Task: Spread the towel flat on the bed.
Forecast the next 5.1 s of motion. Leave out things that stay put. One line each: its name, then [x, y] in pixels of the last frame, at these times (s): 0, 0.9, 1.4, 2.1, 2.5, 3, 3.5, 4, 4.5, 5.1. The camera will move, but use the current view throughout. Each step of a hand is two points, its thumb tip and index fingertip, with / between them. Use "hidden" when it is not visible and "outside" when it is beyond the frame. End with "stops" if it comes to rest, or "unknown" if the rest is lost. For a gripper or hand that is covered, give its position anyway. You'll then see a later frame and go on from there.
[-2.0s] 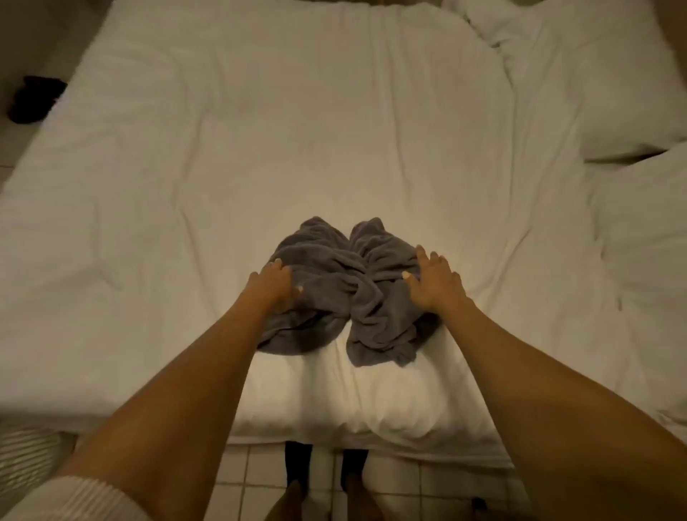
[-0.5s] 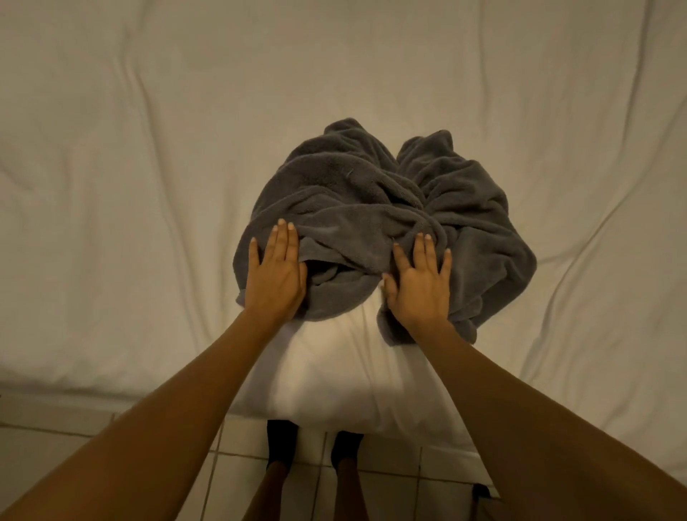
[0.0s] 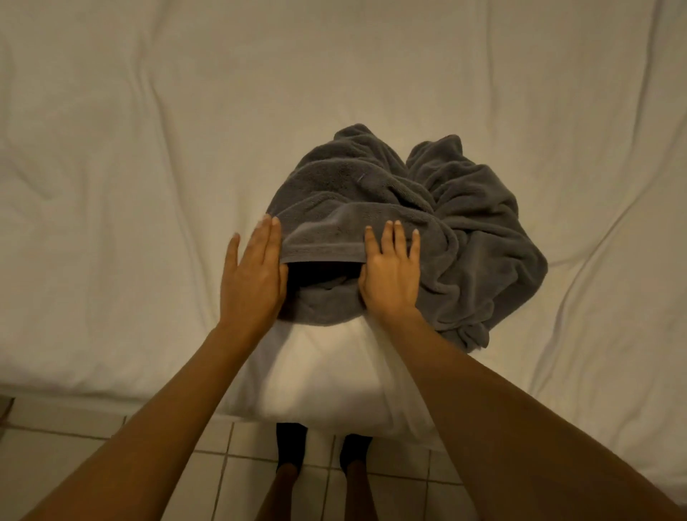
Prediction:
gray towel: [399, 231] [407, 226] [456, 238] [449, 253] [472, 206] hidden hidden [454, 136] [423, 164] [421, 167]
left hand: [281, 258]/[272, 225] [221, 214]/[193, 159] [80, 151]/[36, 56] [276, 240]/[275, 181] outside unknown
right hand: [364, 262]/[372, 222] [578, 275]/[600, 223] outside [628, 325]/[617, 268] outside unknown

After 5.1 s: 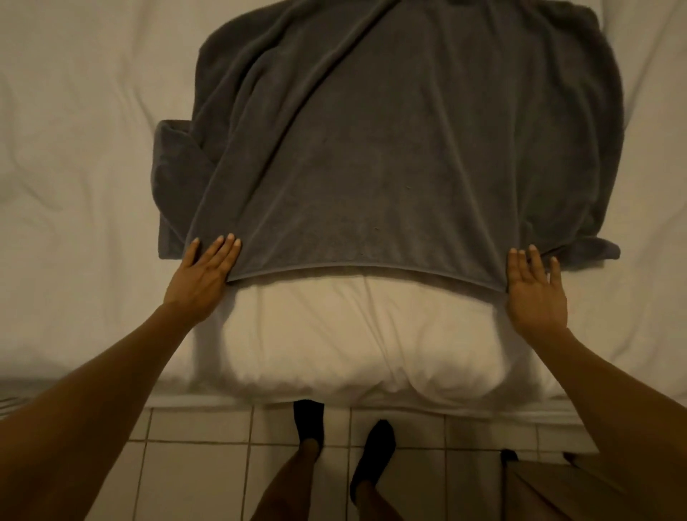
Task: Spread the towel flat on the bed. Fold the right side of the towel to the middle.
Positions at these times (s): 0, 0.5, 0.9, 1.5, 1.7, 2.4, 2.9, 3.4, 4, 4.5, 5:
gray towel: [392, 140] [386, 213] [387, 217] [374, 210] [374, 210] [418, 201] [457, 188] [521, 172] [529, 183] [535, 176] [508, 152]
left hand: [224, 272]/[233, 236] [202, 383]/[216, 339] [294, 382]/[276, 328] [428, 336]/[410, 301] [461, 316]/[438, 282] [571, 234]/[560, 203] [621, 242]/[623, 207] [667, 234]/[669, 205] outside outside [631, 214]/[637, 208]
right hand: [513, 289]/[519, 250] [531, 393]/[527, 351] [480, 386]/[494, 345] [494, 330]/[508, 309] [539, 295]/[560, 280] [598, 253]/[597, 260] [636, 313]/[636, 319] outside outside outside outside

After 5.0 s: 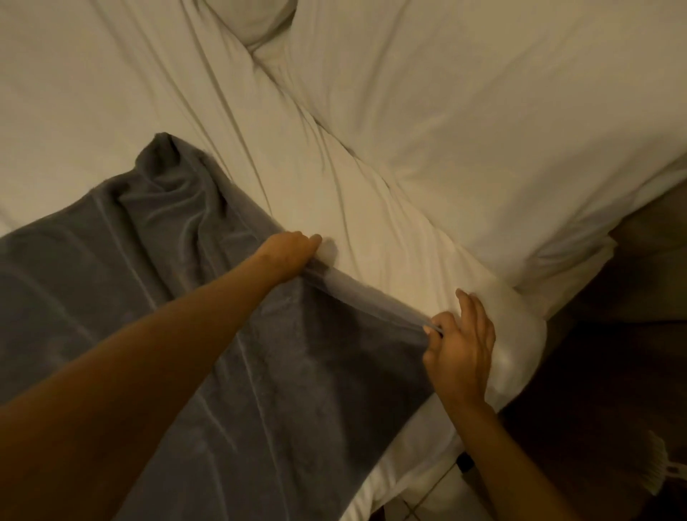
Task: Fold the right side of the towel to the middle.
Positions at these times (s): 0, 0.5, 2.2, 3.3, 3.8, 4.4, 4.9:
gray towel: [123, 322] [110, 341] [235, 328] [230, 308] [220, 323] [138, 407] [138, 407]
left hand: [306, 261]/[312, 245] [287, 260]/[295, 229] [267, 69]/[250, 51] [267, 100]/[261, 82] [297, 172]/[278, 146] [243, 357]/[230, 318] outside/[39, 498]
right hand: [434, 328]/[434, 333] [424, 334]/[430, 341] [484, 308]/[483, 317] [420, 299]/[435, 285] [417, 299]/[437, 280] [343, 403]/[356, 364] outside/[234, 482]

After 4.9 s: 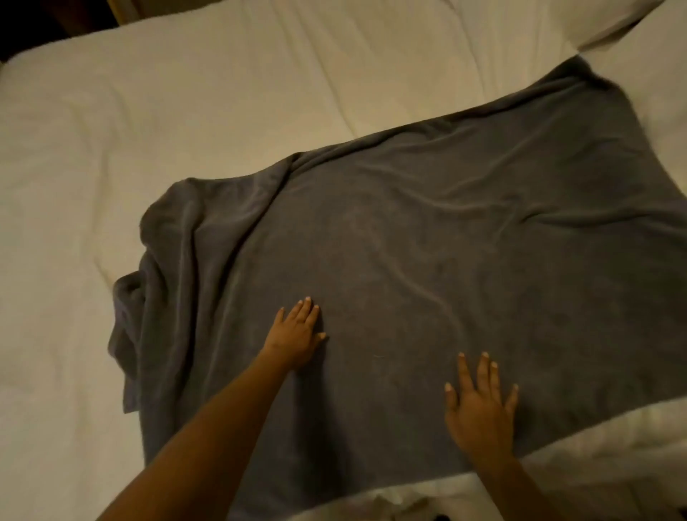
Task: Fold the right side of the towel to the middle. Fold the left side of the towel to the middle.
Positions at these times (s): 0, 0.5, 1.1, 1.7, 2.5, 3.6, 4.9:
gray towel: [381, 290] [381, 290] [302, 310] [315, 303] [328, 299] [350, 295] [283, 314]
left hand: [324, 330]/[315, 301] [162, 319]/[169, 291] [105, 320]/[117, 289] [117, 325]/[124, 297] [148, 314]/[163, 298] [138, 211]/[141, 188] [6, 292]/[29, 263]
right hand: [448, 387]/[459, 365] [274, 397]/[299, 372] [105, 389]/[139, 388] [136, 374]/[158, 346] [132, 362]/[163, 349] [107, 342]/[122, 350] [71, 443]/[86, 444]

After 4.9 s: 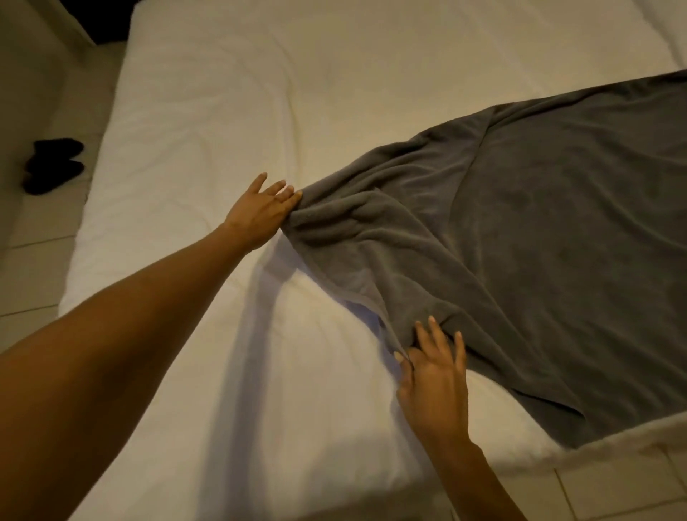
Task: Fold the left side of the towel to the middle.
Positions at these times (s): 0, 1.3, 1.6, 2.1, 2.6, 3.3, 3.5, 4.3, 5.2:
gray towel: [542, 252] [442, 219] [435, 229] [529, 183] outside outside outside outside outside
left hand: [280, 214]/[300, 186] [197, 149]/[220, 123] [209, 158]/[227, 130] [284, 107]/[294, 49] outside outside outside outside outside
right hand: [399, 359]/[405, 363] [267, 355]/[288, 364] [234, 371]/[247, 392] [509, 326]/[523, 325] outside outside outside outside outside

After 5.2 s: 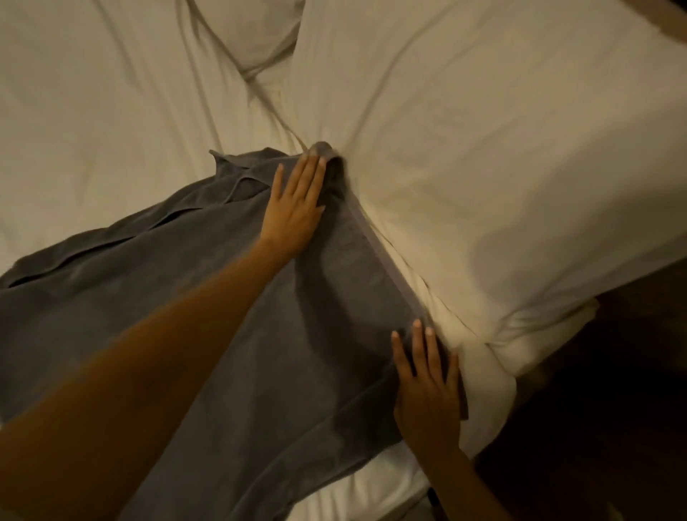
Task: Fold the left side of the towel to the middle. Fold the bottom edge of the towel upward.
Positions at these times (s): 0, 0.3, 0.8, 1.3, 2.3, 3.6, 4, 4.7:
gray towel: [247, 338] [214, 364] [214, 364] [214, 364] [227, 371] outside [222, 455] [230, 358]
left hand: [322, 205]/[316, 160] [278, 349]/[268, 327] [255, 428]/[235, 398] outside outside outside outside outside
right hand: [400, 380]/[405, 335] [390, 414]/[384, 372] [384, 479]/[361, 396] [439, 421]/[410, 379] [405, 431]/[366, 399] outside [412, 407]/[379, 365] [294, 236]/[285, 213]

